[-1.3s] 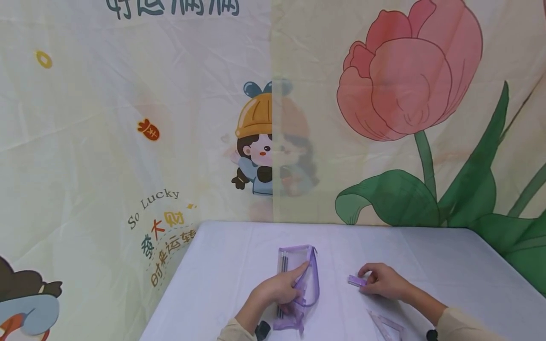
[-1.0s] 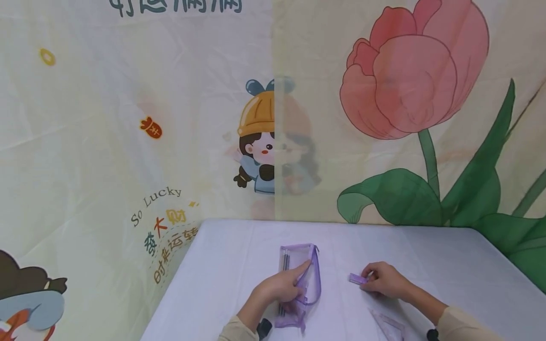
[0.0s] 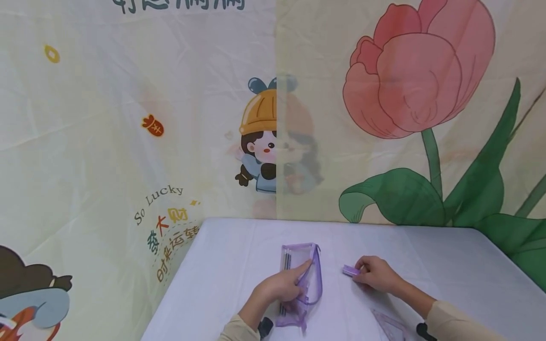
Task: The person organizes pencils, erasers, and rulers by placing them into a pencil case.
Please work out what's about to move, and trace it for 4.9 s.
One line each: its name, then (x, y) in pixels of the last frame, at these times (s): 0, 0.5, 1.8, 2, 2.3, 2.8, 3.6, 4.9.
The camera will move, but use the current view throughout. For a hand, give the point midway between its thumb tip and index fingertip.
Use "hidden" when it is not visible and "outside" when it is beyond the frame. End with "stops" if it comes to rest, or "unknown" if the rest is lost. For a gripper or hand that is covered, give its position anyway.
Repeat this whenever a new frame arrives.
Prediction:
small purple eraser: (352, 272) (337, 268) (313, 272) (311, 274) (309, 276) (307, 281) stops
right hand: (353, 277) (339, 274) (314, 277) (313, 280) (312, 281) (315, 273) (356, 262) (379, 293)

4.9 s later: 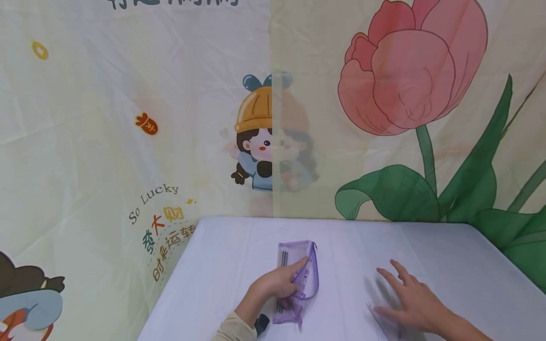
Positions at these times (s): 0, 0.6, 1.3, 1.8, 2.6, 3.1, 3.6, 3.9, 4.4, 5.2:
clear triangle ruler: (386, 324) (384, 319) (380, 315) (371, 310) (348, 270) (327, 271) (312, 274) (306, 276) (302, 279) hidden
right hand: (375, 291) (383, 327) (381, 325) (367, 307) (350, 263) (330, 263) (316, 266) (313, 269) (309, 272) (317, 264)

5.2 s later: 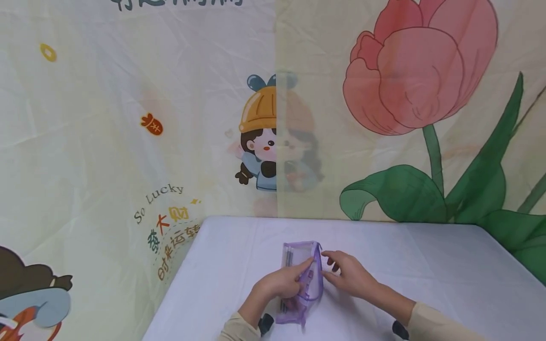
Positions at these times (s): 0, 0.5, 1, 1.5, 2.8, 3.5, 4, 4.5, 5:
clear plastic ruler: hidden hidden hidden hidden (385, 315) (381, 314) (375, 308) (363, 284) (337, 275)
right hand: (321, 265) (337, 268) (355, 268) (372, 270) (380, 319) (378, 316) (371, 306) (357, 276) (336, 264)

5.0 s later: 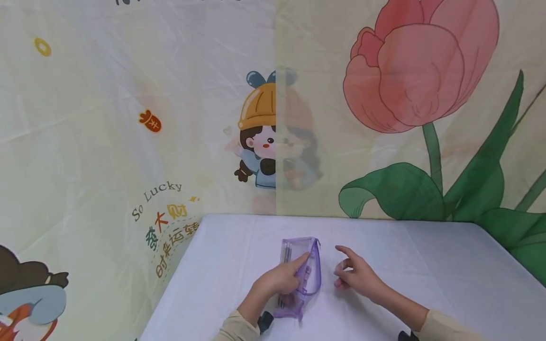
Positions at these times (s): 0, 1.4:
clear plastic ruler: (336, 273) (307, 279)
right hand: (335, 262) (306, 276)

